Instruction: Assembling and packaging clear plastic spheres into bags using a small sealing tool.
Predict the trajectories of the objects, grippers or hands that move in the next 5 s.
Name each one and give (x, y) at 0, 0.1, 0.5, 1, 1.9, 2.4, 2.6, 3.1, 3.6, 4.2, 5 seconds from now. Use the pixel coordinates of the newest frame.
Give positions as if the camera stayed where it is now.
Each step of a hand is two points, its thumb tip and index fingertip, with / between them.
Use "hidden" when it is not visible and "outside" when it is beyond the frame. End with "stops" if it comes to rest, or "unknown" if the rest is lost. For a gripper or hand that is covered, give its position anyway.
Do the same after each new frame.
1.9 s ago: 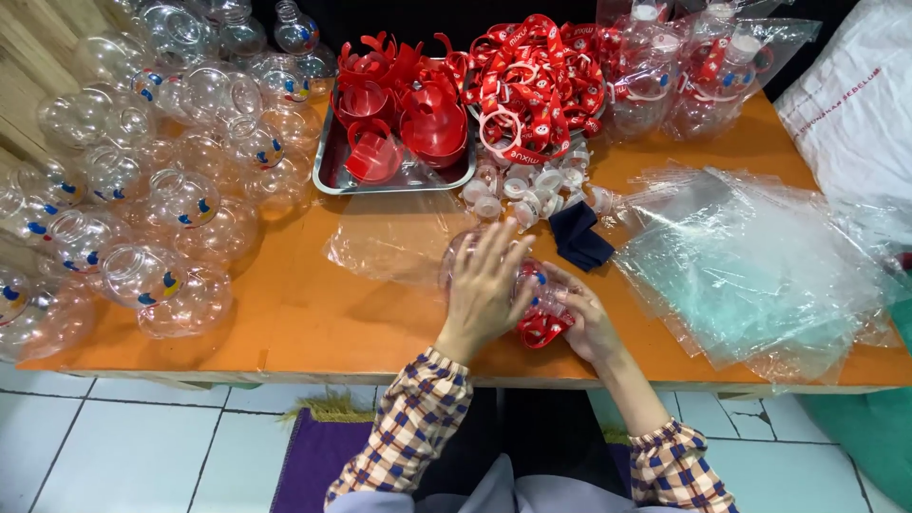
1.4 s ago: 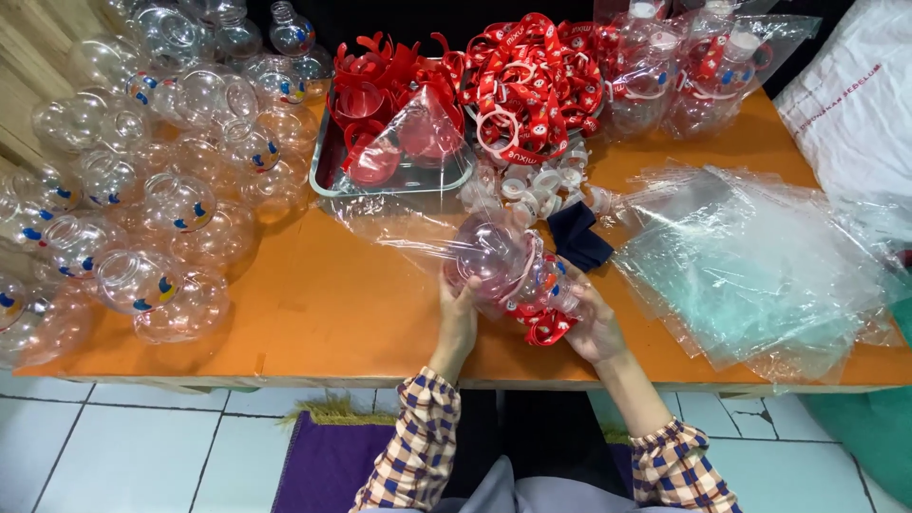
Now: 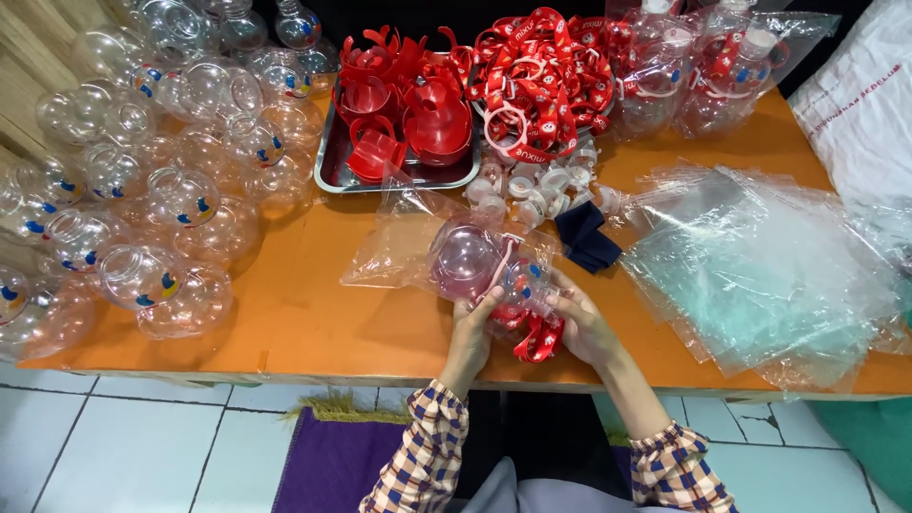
clear snowman bottle with red lanyard: (494, 274) (492, 274) (480, 272) (478, 263) (473, 283) (477, 285) (477, 284) (497, 264) (489, 266) (481, 259) (489, 267)
clear plastic bag: (435, 242) (432, 245) (435, 251) (447, 245) (438, 267) (440, 268) (440, 267) (469, 242) (469, 245) (467, 249) (475, 253)
left hand: (500, 288)/(493, 273) (496, 286)/(494, 275) (507, 289)/(497, 274) (523, 292)/(513, 270) (547, 302)/(545, 303) (561, 315)/(559, 315) (564, 317)/(561, 317) (488, 301)/(445, 285) (516, 321)/(496, 315) (511, 321)/(503, 321) (501, 333)/(472, 309)
right hand: (545, 298)/(534, 264) (539, 295)/(532, 259) (528, 284)/(522, 255) (514, 296)/(520, 256) (516, 333)/(516, 269) (534, 318)/(522, 273) (542, 312)/(522, 275) (543, 301)/(537, 264) (532, 289)/(531, 255) (510, 298)/(525, 260) (527, 298)/(535, 264)

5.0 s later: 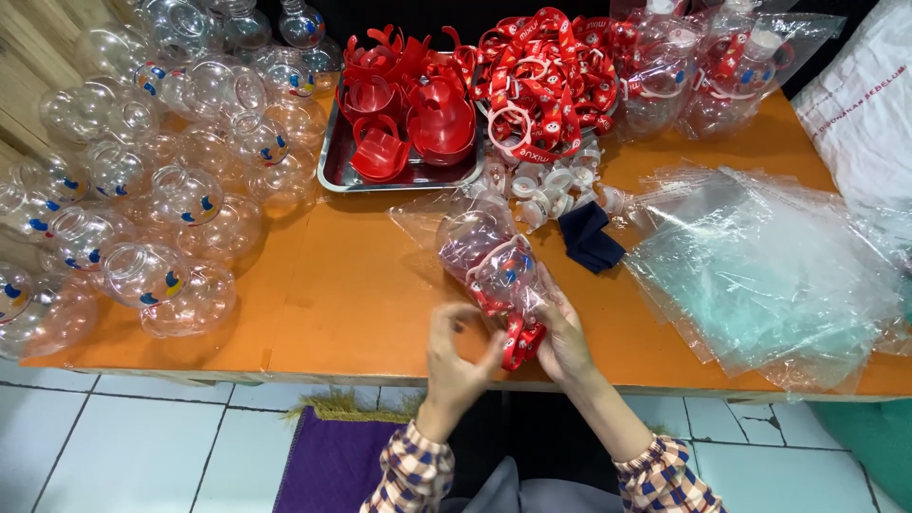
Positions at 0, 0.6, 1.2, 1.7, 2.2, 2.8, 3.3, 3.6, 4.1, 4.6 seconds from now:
clear snowman bottle with red lanyard: (493, 266) (489, 276) (488, 280) (488, 281) (491, 273) (481, 289) (481, 286) (483, 281) (497, 266) (496, 257)
clear plastic bag: (479, 252) (469, 260) (477, 266) (480, 271) (484, 270) (477, 287) (481, 288) (486, 287) (497, 277) (496, 271)
left hand: (505, 334)/(476, 309) (461, 261)/(447, 259) (484, 285)/(468, 272) (495, 287)/(470, 269) (492, 276)/(416, 287) (525, 262)/(521, 262) (544, 286)/(543, 291) (574, 289)/(579, 260) (445, 266)/(468, 251) (491, 265)/(478, 255)
right hand: (531, 298)/(539, 264) (526, 308)/(531, 269) (526, 316)/(527, 284) (524, 312)/(524, 269) (527, 303)/(529, 254) (510, 323)/(517, 276) (517, 321)/(524, 291) (522, 312)/(528, 292) (538, 293)/(540, 250) (531, 277)/(531, 248)

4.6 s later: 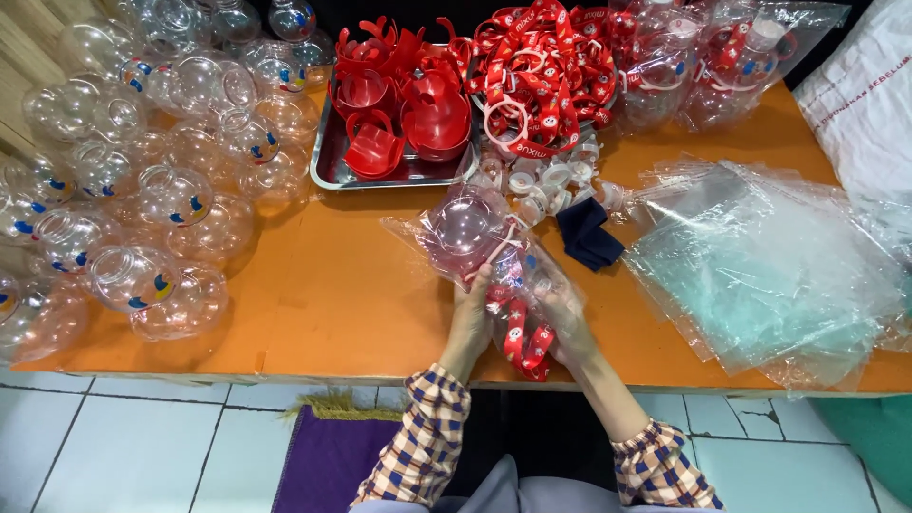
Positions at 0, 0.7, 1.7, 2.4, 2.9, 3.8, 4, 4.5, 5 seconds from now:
clear snowman bottle with red lanyard: (493, 256) (476, 260) (445, 267) (446, 264) (451, 261) (463, 266) (464, 267) (469, 267) (475, 266)
clear plastic bag: (493, 271) (480, 267) (449, 271) (451, 270) (456, 267) (477, 278) (479, 279) (479, 273) (483, 269)
left hand: (488, 265)/(475, 255) (446, 259)/(467, 247) (417, 275)/(434, 257) (412, 280)/(440, 251) (417, 279)/(446, 255) (433, 269)/(478, 259) (437, 274)/(476, 262) stops
right hand: (528, 277)/(528, 248) (492, 289)/(501, 292) (549, 345)/(555, 327) (524, 328)/(519, 316) (502, 318)/(490, 312) (490, 342)/(485, 342) (519, 340)/(511, 334) (483, 344)/(507, 313) (480, 336)/(499, 287)

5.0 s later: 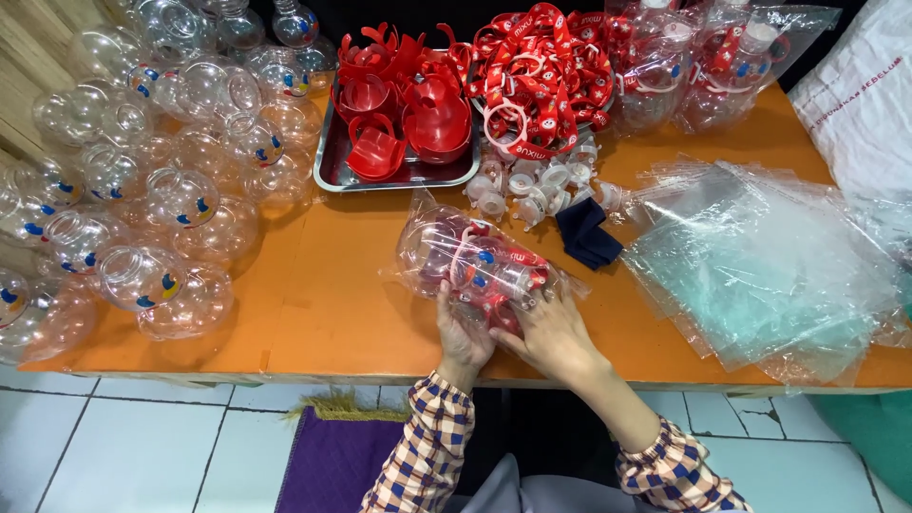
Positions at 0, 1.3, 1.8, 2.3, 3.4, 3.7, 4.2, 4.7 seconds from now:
clear snowman bottle with red lanyard: (473, 265) (486, 249) (515, 254) (513, 256) (527, 266) stops
clear plastic bag: (482, 268) (500, 244) (522, 237) (521, 235) (529, 256) (529, 248) stops
left hand: (440, 278)/(469, 260) (486, 274)/(525, 263) (471, 320)/(481, 307) (527, 280)/(487, 204) (542, 291)/(504, 214) (546, 289)/(492, 199) (545, 294)/(504, 209) (543, 285)/(501, 201)
right hand: (479, 334)/(498, 286) (491, 273)/(531, 224) (534, 240)/(537, 197) (540, 255)/(556, 184) (481, 204)/(487, 226) (516, 207)/(518, 189) (482, 219)/(506, 229) (506, 208)/(519, 201)

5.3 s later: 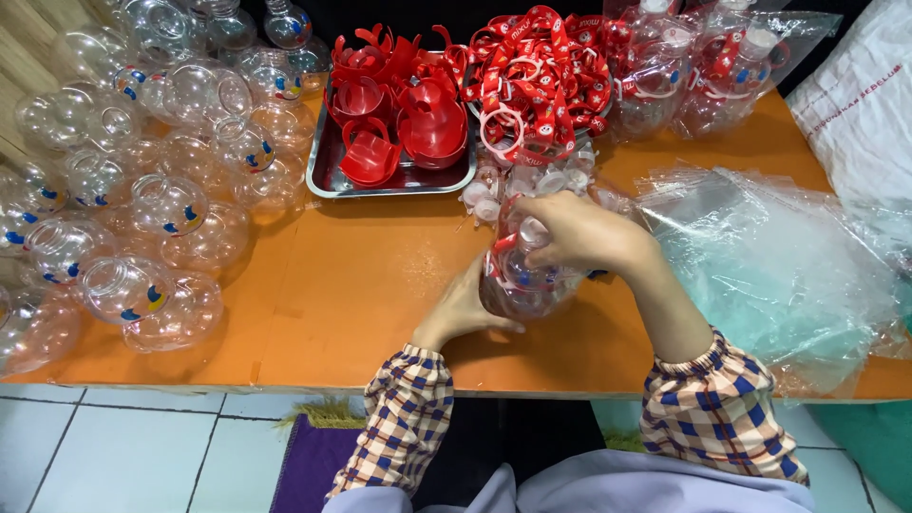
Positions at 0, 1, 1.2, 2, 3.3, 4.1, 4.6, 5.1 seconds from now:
clear snowman bottle with red lanyard: (523, 268) (530, 222) (525, 223) (532, 232) (523, 231) (518, 232) (514, 241) (513, 244)
clear plastic bag: (530, 254) (544, 218) (539, 219) (545, 225) (532, 227) (529, 232) (525, 239) (525, 241)
left hand: (528, 333)/(500, 242) (500, 289)/(488, 278) (496, 284)/(489, 279) (420, 241)/(437, 222) (490, 285)/(479, 246) (473, 272)/(474, 253) (478, 271)/(498, 254) (481, 280)/(508, 265)
right hand: (530, 266)/(514, 220) (567, 208)/(581, 192) (556, 213)/(574, 195) (557, 227)/(571, 206) (562, 212)/(580, 190) (569, 223)/(586, 205) (547, 235)/(567, 216) (548, 236)/(563, 216)

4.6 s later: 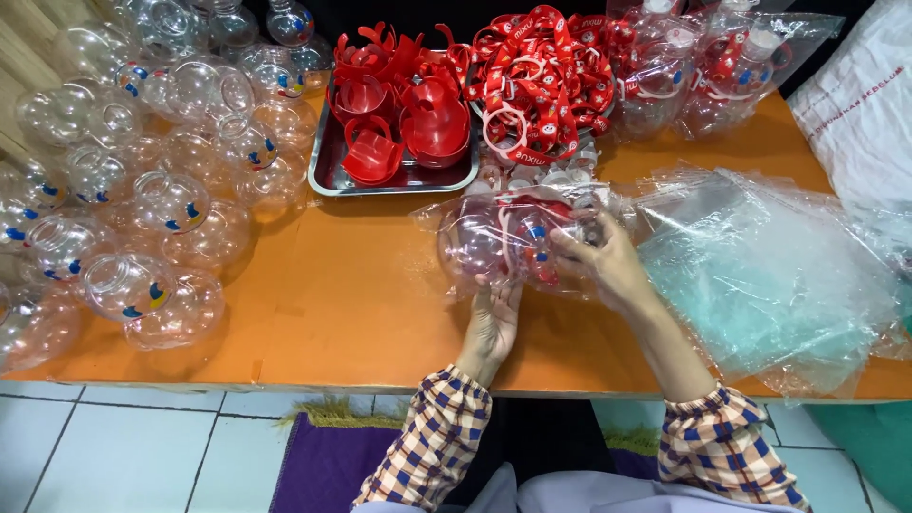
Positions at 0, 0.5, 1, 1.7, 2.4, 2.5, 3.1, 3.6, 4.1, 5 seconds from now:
clear plastic bag: (524, 238) (524, 240) (513, 235) (508, 227) stops
left hand: (477, 269)/(497, 253) (480, 279)/(507, 264) (479, 309)/(507, 321) (493, 279)/(430, 181) (502, 230)/(482, 175) (502, 228)/(481, 179) (489, 228)/(464, 168) (448, 207)/(446, 167) (440, 195)/(442, 180) (440, 193)/(446, 180)
right hand: (546, 234)/(566, 216) (547, 235)/(562, 216) (518, 234)/(508, 197) (539, 178)/(540, 152) (575, 187)/(573, 179) (578, 181)/(575, 173) (583, 176)/(576, 170) (589, 176)/(590, 160) (592, 177)/(592, 163) (606, 188)/(604, 194)

